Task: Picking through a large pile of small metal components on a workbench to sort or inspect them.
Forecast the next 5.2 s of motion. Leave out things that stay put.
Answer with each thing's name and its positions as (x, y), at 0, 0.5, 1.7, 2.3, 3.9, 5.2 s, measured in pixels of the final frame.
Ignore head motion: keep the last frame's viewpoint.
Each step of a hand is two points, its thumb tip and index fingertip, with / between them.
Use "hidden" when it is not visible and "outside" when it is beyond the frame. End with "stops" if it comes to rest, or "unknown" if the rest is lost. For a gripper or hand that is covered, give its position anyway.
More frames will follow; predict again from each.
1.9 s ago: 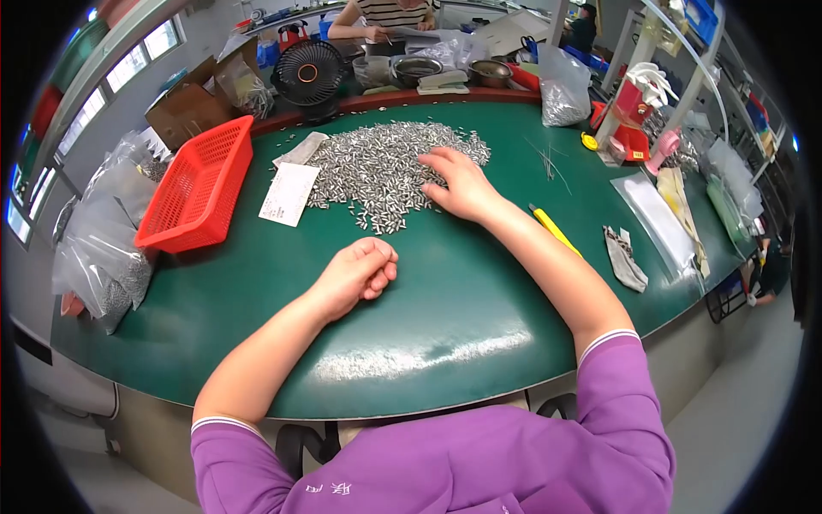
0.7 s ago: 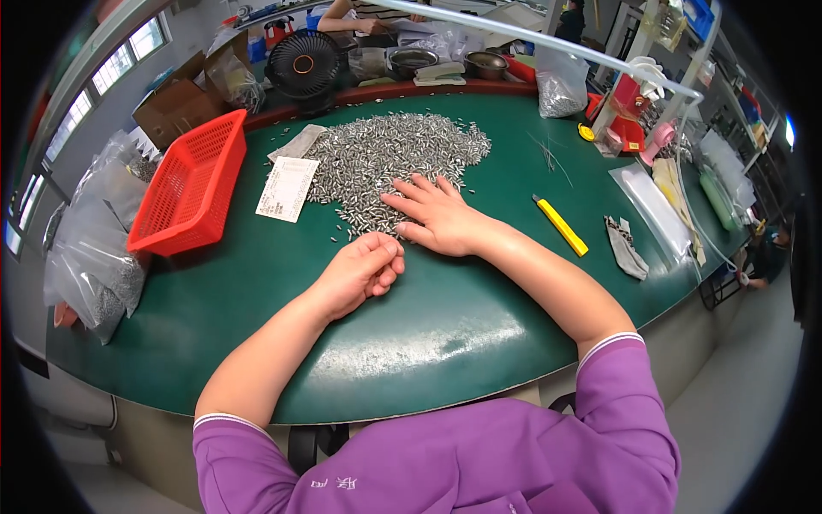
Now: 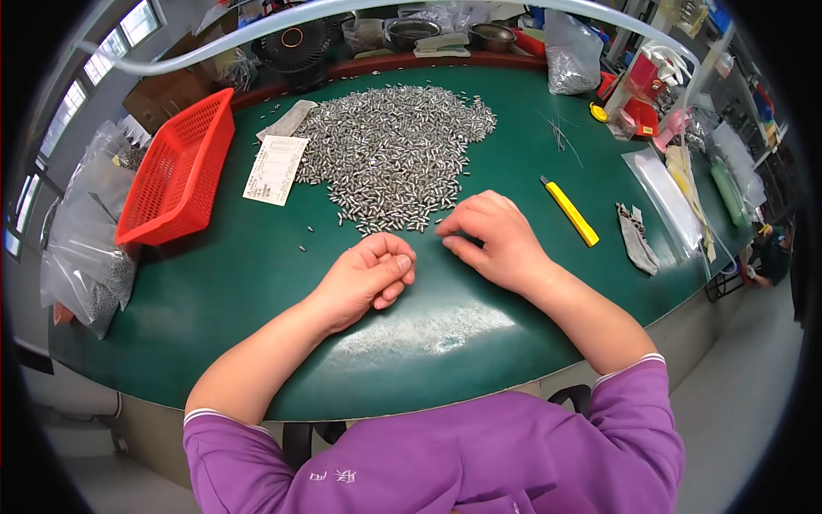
left hand: (405, 254)/(411, 258) (412, 263)/(424, 274) (410, 263)/(426, 272) (411, 263)/(422, 260) (406, 255)/(413, 253) (401, 263)/(427, 229)
right hand: (454, 240)/(450, 228) (433, 275)/(430, 261) (467, 218)/(460, 207) (443, 218)/(445, 209) (463, 201)/(461, 194) (422, 264)/(416, 248)

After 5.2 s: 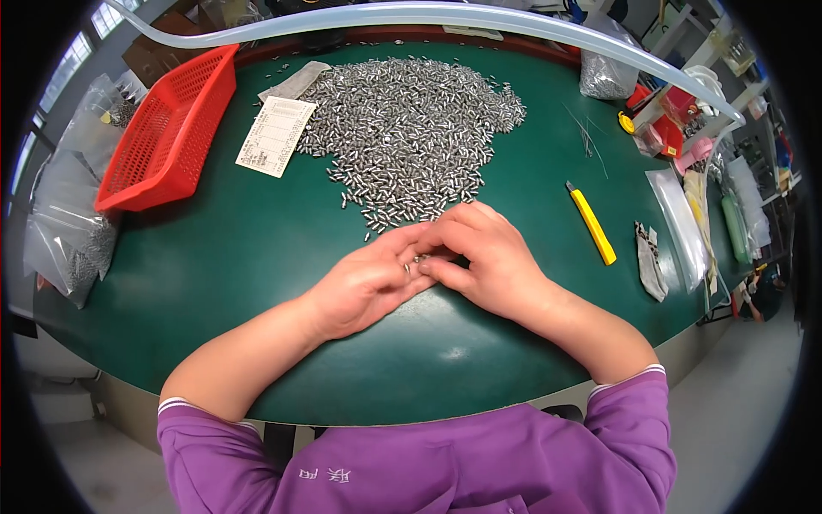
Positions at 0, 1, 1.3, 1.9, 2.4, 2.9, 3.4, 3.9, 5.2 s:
red perforated plastic basket: (168, 132) (168, 132) (168, 132) (168, 132) (168, 132) (164, 135) (142, 176) (115, 232) (151, 120)
left hand: (410, 263)/(443, 226) (426, 252)/(432, 242) (424, 252)/(430, 248) (406, 234)/(418, 236) (374, 205)/(380, 193) (133, 168)/(144, 191) (121, 264)/(118, 254) (129, 328)/(122, 318) (174, 245)/(172, 220)
right hand: (432, 264)/(428, 247) (439, 254)/(432, 243) (449, 245)/(437, 230) (465, 210)/(461, 199) (466, 216)/(456, 209) (455, 213)/(448, 208) (468, 207)/(463, 202) (243, 245)/(206, 204) (311, 167)/(135, 3)

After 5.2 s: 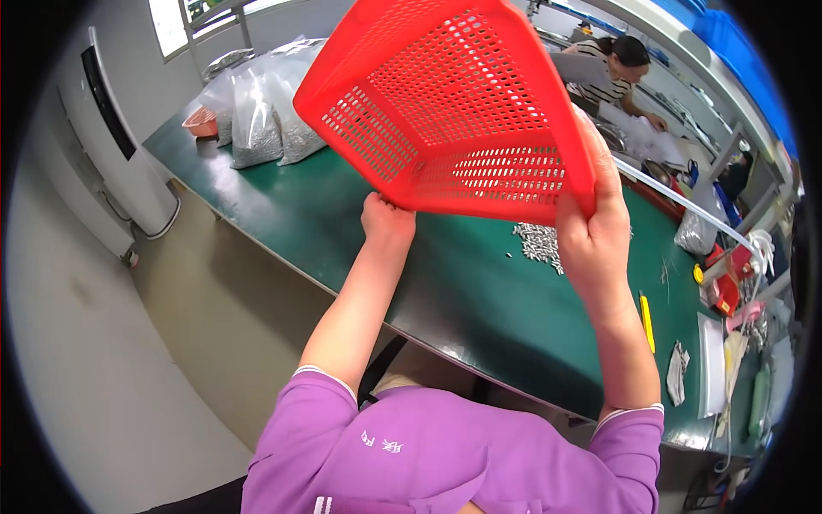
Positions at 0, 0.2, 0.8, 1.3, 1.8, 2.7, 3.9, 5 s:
red perforated plastic basket: (450, 109) (476, 105) (748, 376) hidden hidden hidden hidden hidden
handful of small metal pins: hidden hidden (530, 252) hidden hidden (717, 497) hidden hidden
left hand: (378, 186)/(389, 171) (405, 182)/(417, 167) (539, 234)/(544, 235) (627, 345)/(630, 345) (673, 397)/(674, 398) unknown
right hand: (576, 187)/(577, 117) (615, 211)/(624, 135) unknown

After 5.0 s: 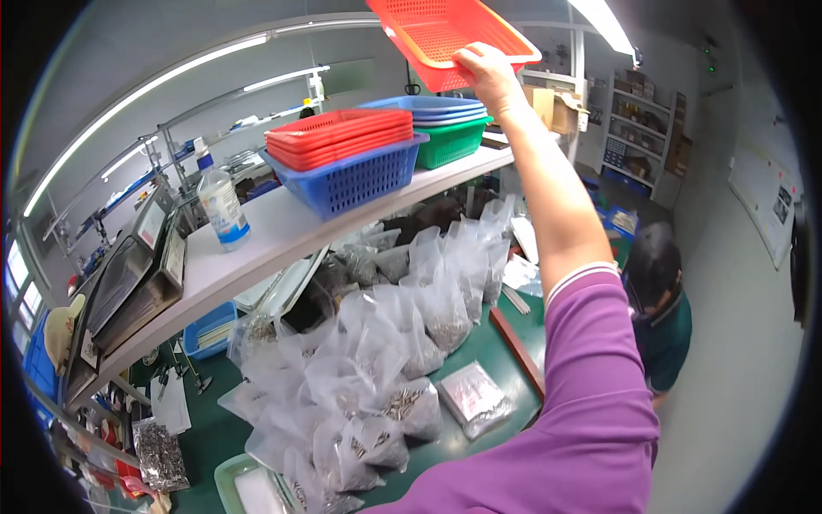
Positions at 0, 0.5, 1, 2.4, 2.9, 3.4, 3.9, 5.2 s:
red perforated plastic basket: (450, 36) (410, 101) (433, 102) hidden hidden hidden hidden hidden
left hand: (302, 512)/outside (337, 506)/outside outside unknown
right hand: (461, 69)/(456, 60) (453, 101)/(439, 94) (466, 152)/(454, 144) unknown

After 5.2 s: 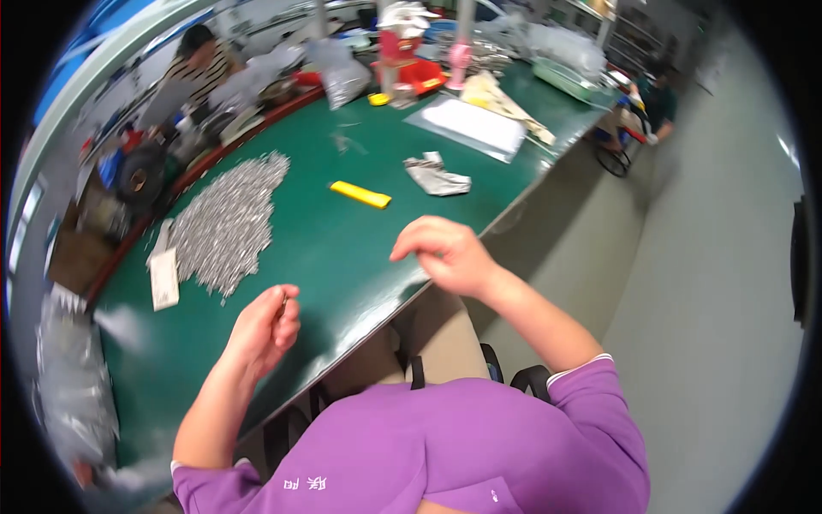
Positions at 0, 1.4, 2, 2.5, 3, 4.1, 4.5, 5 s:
left hand: (276, 286)/(293, 290) (232, 299)/(249, 277) (244, 301)/(252, 277) (240, 299)/(254, 279) (245, 303)/(259, 281) (236, 298)/(243, 300) (235, 299)/(240, 299) (234, 301)/(244, 293)
right hand: (426, 253)/(400, 258) (255, 296)/(242, 286) (257, 300)/(248, 292) (255, 283)/(249, 277) (256, 296)/(250, 290) (243, 300)/(239, 291) (243, 298)/(241, 289) (247, 287)/(243, 282)

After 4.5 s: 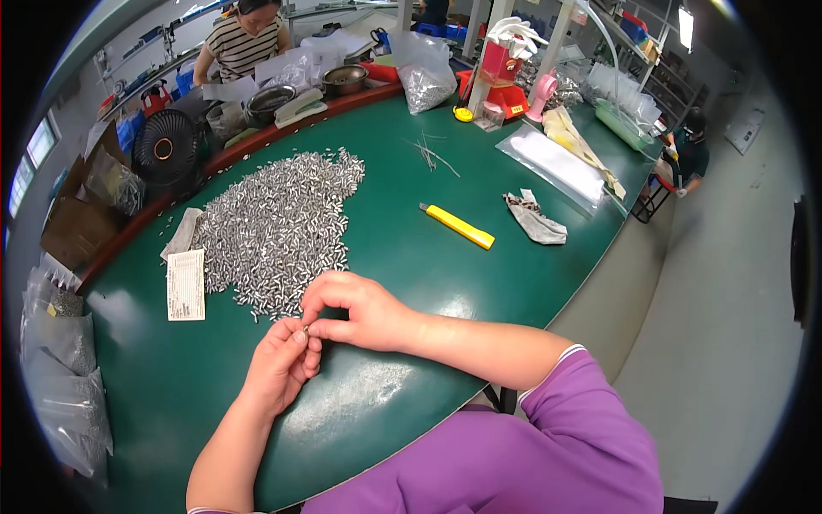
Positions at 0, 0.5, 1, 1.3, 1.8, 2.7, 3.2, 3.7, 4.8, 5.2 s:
left hand: (300, 329)/(305, 328) (297, 332)/(314, 323) (307, 328)/(316, 326) (307, 329)/(316, 327) (308, 328)/(319, 323) (315, 338)/(326, 309) (319, 341)/(331, 306) (316, 335)/(324, 302) (291, 323)/(281, 293) (298, 324)/(288, 294)
right hand: (316, 331)/(314, 320) (322, 319)/(318, 311) (325, 322)/(319, 315) (324, 323)/(315, 316) (323, 328)/(313, 320) (327, 302)/(314, 288) (322, 315)/(316, 304) (329, 328)/(324, 316) (329, 300)/(330, 297) (328, 299)/(325, 295)

